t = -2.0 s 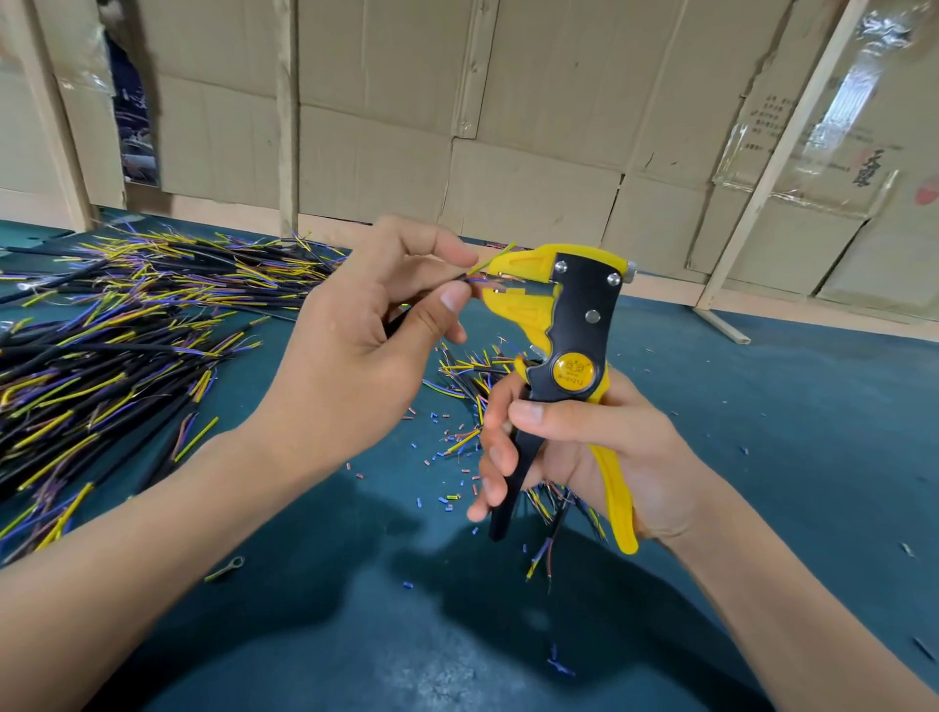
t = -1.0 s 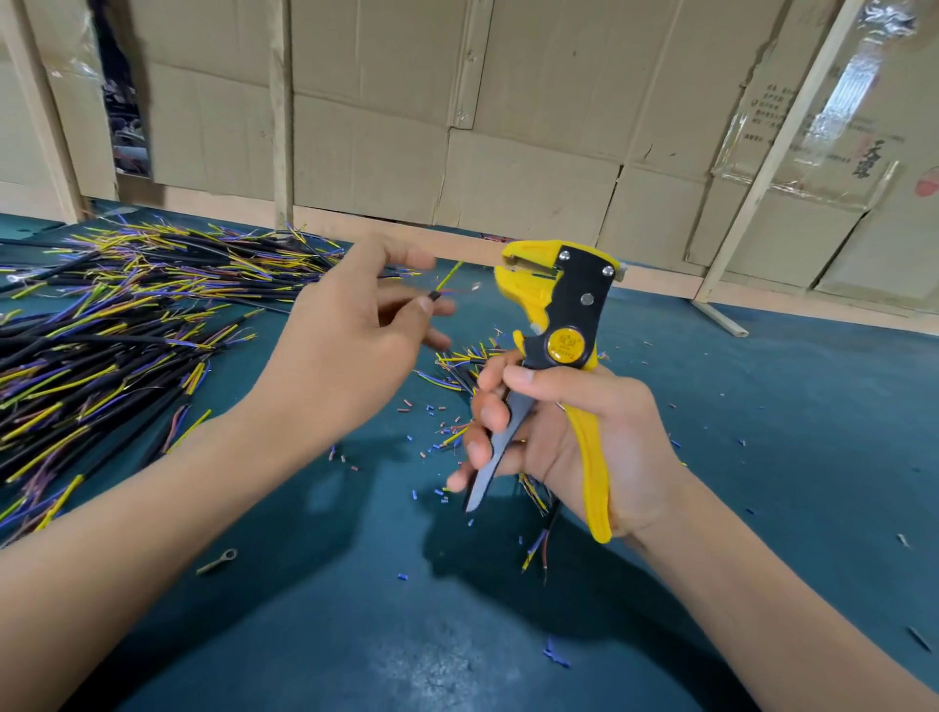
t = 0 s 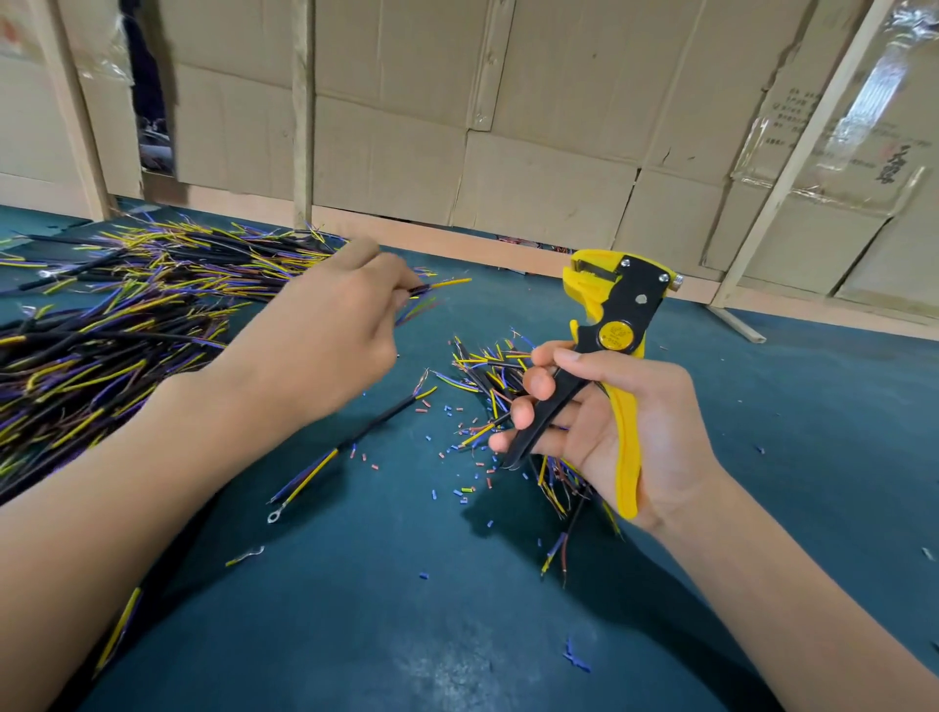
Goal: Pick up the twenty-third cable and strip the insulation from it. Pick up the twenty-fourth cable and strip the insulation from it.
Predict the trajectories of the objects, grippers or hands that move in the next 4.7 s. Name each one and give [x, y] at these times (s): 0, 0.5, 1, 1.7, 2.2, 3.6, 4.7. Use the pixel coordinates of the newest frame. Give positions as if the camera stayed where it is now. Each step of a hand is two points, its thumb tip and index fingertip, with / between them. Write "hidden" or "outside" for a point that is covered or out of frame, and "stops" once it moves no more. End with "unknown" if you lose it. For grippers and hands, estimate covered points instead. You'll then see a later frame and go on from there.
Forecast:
yellow and black wire stripper: [613, 338] [624, 329] [652, 322] [697, 317] [586, 346] [667, 316] [554, 372]
black cable with colored wires: [393, 298] [434, 340] [446, 367] [483, 343] [454, 269] [484, 278] [353, 247]
left hand: [392, 291]/[408, 281] [482, 335]/[494, 318] [505, 357]/[511, 327] [499, 327]/[510, 359] [466, 273]/[469, 268] [522, 371]/[531, 316] [446, 268]/[423, 239]
right hand: [549, 362]/[528, 367] [542, 350]/[532, 342] [557, 346]/[561, 330] [613, 306]/[607, 318] [500, 394]/[498, 383] [566, 342]/[571, 324] [477, 406]/[460, 401]

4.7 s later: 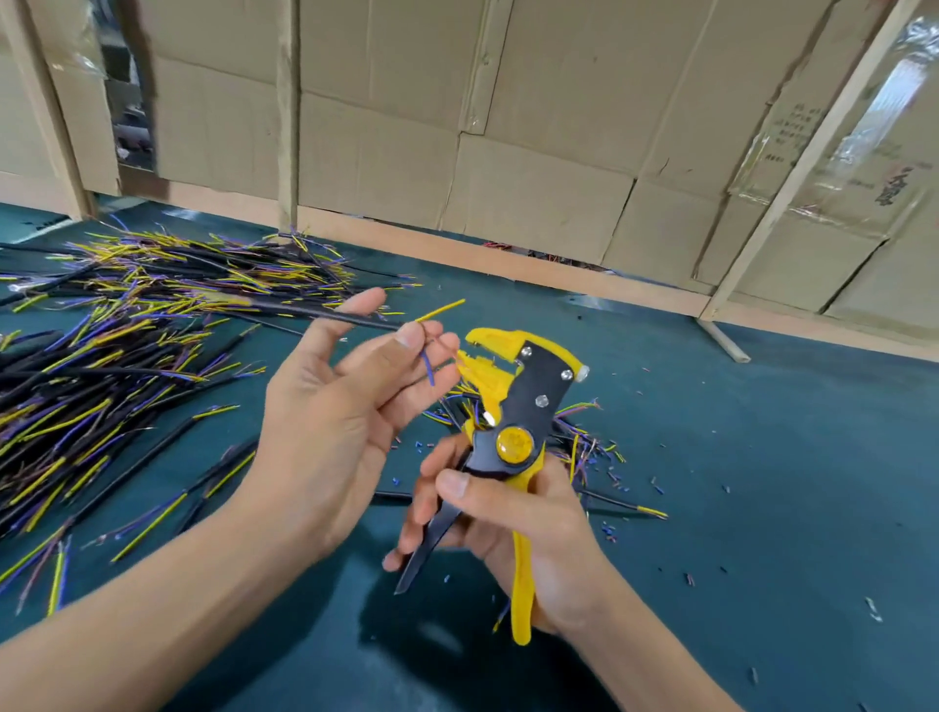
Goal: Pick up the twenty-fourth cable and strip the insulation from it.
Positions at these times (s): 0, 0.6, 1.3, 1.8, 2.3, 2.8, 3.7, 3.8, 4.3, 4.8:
yellow and black wire stripper: [514, 443] [510, 451] [516, 456] [512, 452] [512, 455] [520, 455] [534, 445] [532, 444] [538, 436] [538, 433]
black cable with colored wires: [315, 313] [321, 326] [314, 324] [315, 329] [302, 344] [304, 345] [301, 347] [303, 356] [309, 295] [277, 340]
left hand: [409, 337]/[391, 298] [414, 340]/[402, 321] [425, 349]/[415, 332] [423, 353]/[413, 339] [432, 351]/[410, 336] [437, 351]/[415, 335] [433, 352]/[410, 328] [431, 355]/[410, 329] [439, 357]/[430, 317] [438, 350]/[440, 355]
right hand: [435, 477]/[420, 469] [430, 484]/[418, 475] [430, 478]/[444, 508] [430, 471]/[438, 508] [431, 472]/[440, 509] [438, 473]/[448, 506] [447, 468]/[481, 514] [445, 467]/[486, 514] [455, 472]/[497, 509] [457, 475]/[495, 510]

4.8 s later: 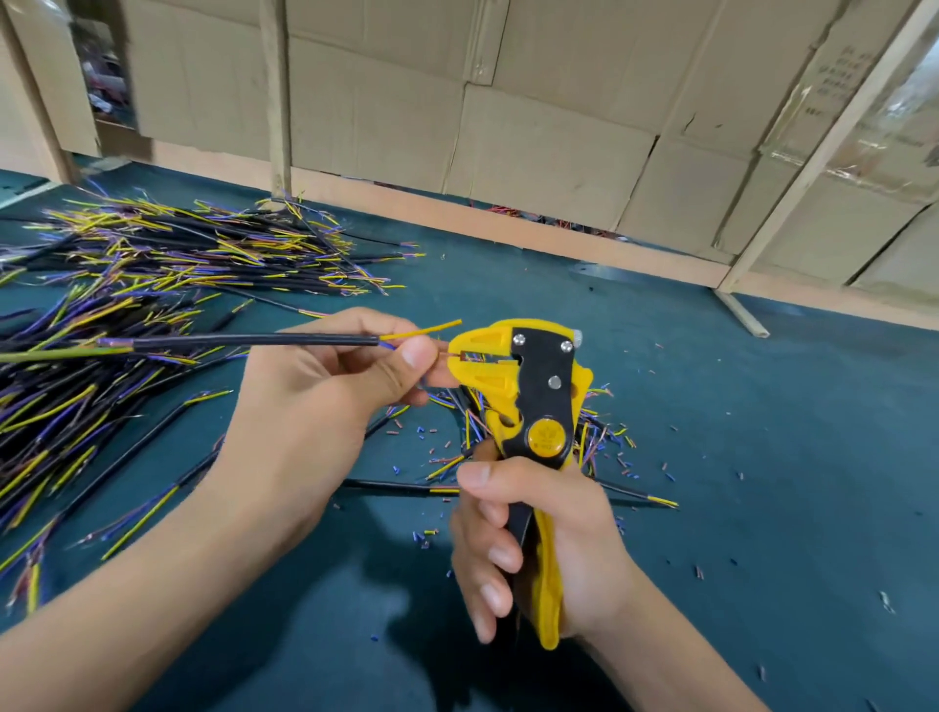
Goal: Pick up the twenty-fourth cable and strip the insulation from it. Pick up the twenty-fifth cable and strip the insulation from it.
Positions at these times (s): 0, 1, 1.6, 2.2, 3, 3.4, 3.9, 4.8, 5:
yellow and black wire stripper: [544, 437] [504, 467] [497, 468] [506, 470] [508, 456] [622, 390] [574, 406] [573, 402] [630, 389]
black cable with colored wires: [252, 339] [307, 396] [303, 407] [308, 414] [270, 350] [307, 348] [337, 373] [422, 333] [485, 438]
left hand: [435, 346]/[437, 352] [404, 326]/[428, 329] [416, 344]/[440, 347] [426, 354]/[453, 355] [406, 341]/[415, 358] [442, 380]/[452, 395] [466, 397]/[470, 428] [436, 393]/[437, 408] [511, 400]/[479, 432]
right hand: [455, 483]/[496, 519] [419, 491]/[416, 502] [413, 492]/[410, 506] [423, 498]/[438, 529] [432, 479]/[423, 497] [525, 404]/[514, 406] [491, 436]/[482, 449] [498, 430]/[492, 444] [558, 394]/[557, 407]

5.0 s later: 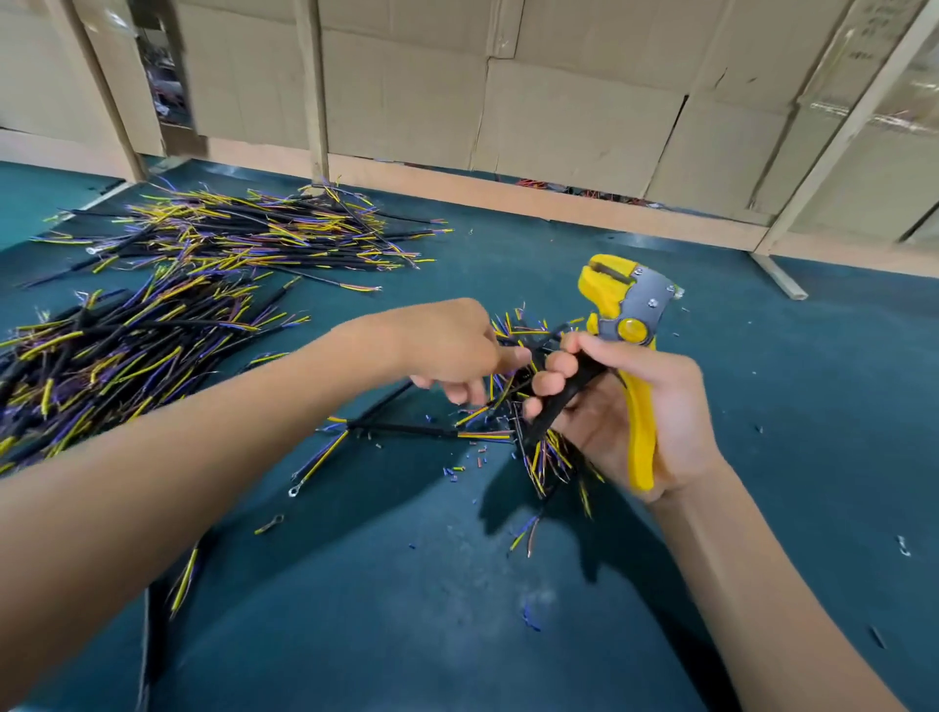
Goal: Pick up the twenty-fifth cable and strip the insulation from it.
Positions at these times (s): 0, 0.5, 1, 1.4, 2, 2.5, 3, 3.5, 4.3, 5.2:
yellow and black wire stripper: [631, 333] [619, 353] [595, 347] [577, 347] [581, 346] [589, 352] [586, 358] [627, 339] [587, 349] [560, 373]
black cable with colored wires: [406, 430] [406, 430] [406, 430] [406, 430] [394, 405] [388, 376] [419, 396] [440, 439] [408, 478] [375, 413]
black cable with ring terminal: [374, 410] [368, 403] [369, 301] [358, 365] [378, 375] stops
left hand: [530, 354]/[502, 385] [369, 401]/[351, 405] [374, 292]/[378, 293] [357, 365]/[374, 352] [415, 432]/[406, 408] [391, 378]/[373, 390] [399, 401]/[443, 345] [417, 444]/[467, 401] [474, 366]/[481, 381] [448, 353]/[436, 350]
right hand: [567, 341]/[564, 351] [581, 333]/[570, 349] [559, 340]/[544, 363] [537, 351]/[521, 377] [548, 343]/[531, 369] [570, 330]/[547, 360] [546, 346]/[532, 365] [539, 354]/[539, 337] [498, 373]/[514, 355] [491, 378]/[465, 381]

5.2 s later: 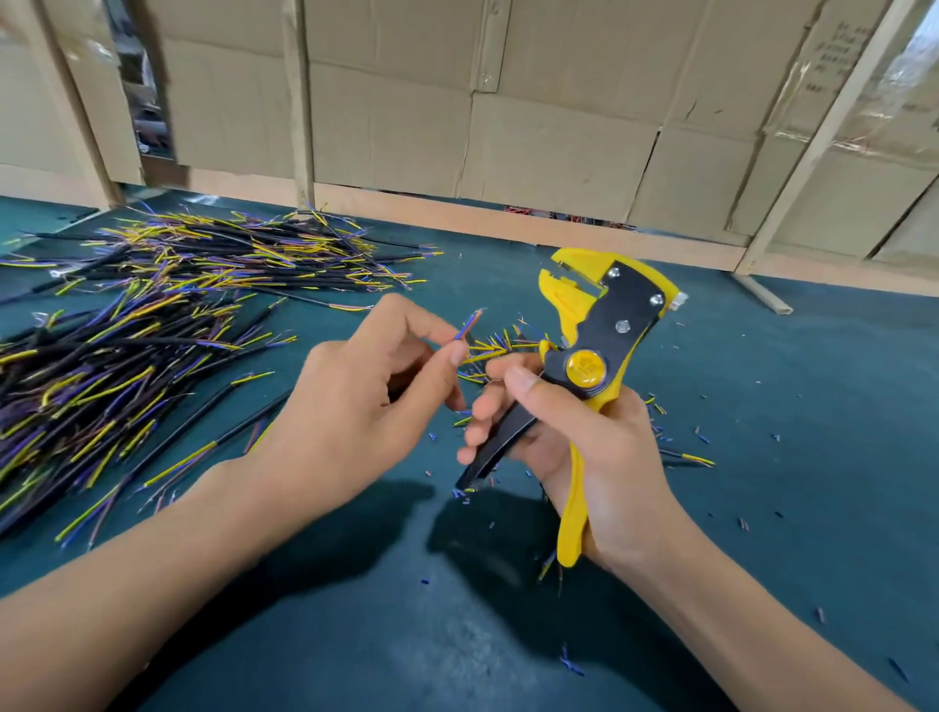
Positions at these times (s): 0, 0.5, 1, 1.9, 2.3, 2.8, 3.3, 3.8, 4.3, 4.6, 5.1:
yellow and black wire stripper: [585, 368] [602, 368] [590, 367] [554, 399] [544, 412] [539, 418] [538, 423] [544, 418] [550, 416] [563, 395] [556, 398]
black cable with colored wires: [408, 382] [413, 395] [418, 398] [376, 321] [362, 302] [384, 306] [406, 323] [420, 320] [416, 321] [419, 324] [376, 311]
left hand: [461, 352]/[447, 349] [475, 377]/[478, 358] [476, 378]/[469, 362] [419, 308]/[426, 308] [396, 284]/[418, 283] [388, 288]/[399, 293] [421, 305]/[430, 308] [417, 299]/[424, 302] [411, 295]/[415, 305] [394, 292]/[420, 306] [413, 295]/[424, 291]
right hand: [509, 378]/[480, 383] [512, 378]/[492, 357] [512, 372]/[507, 383] [472, 426]/[454, 441] [466, 438]/[443, 455] [470, 444]/[440, 462] [467, 452]/[447, 470] [468, 453]/[470, 482] [481, 464]/[483, 489] [495, 449]/[516, 479] [480, 438]/[488, 464]

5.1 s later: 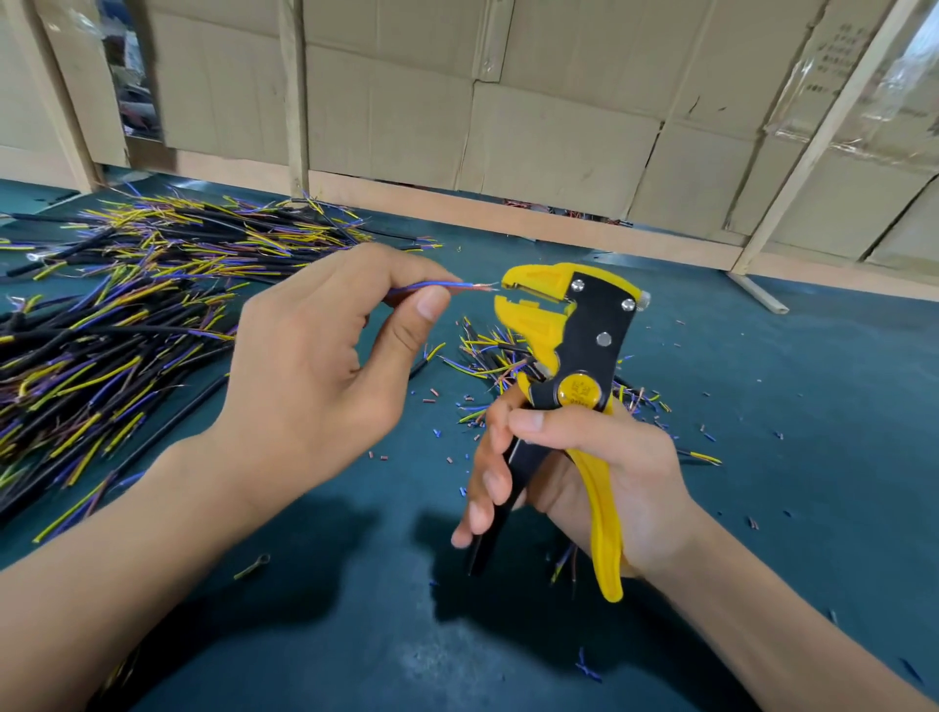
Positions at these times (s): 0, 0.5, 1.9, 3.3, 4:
yellow and black wire stripper: [578, 392] [568, 403] [550, 415] [576, 402] [689, 330]
black cable with colored wires: [389, 298] [387, 319] [377, 333] [367, 330] [396, 329]
left hand: [428, 281]/[438, 278] [437, 296]/[441, 296] [446, 312]/[446, 317] [436, 308]/[436, 326] [444, 319]/[470, 308]
right hand: [500, 433]/[504, 461] [492, 437]/[478, 460] [474, 448]/[474, 471] [498, 448]/[538, 489] [614, 354]/[610, 375]

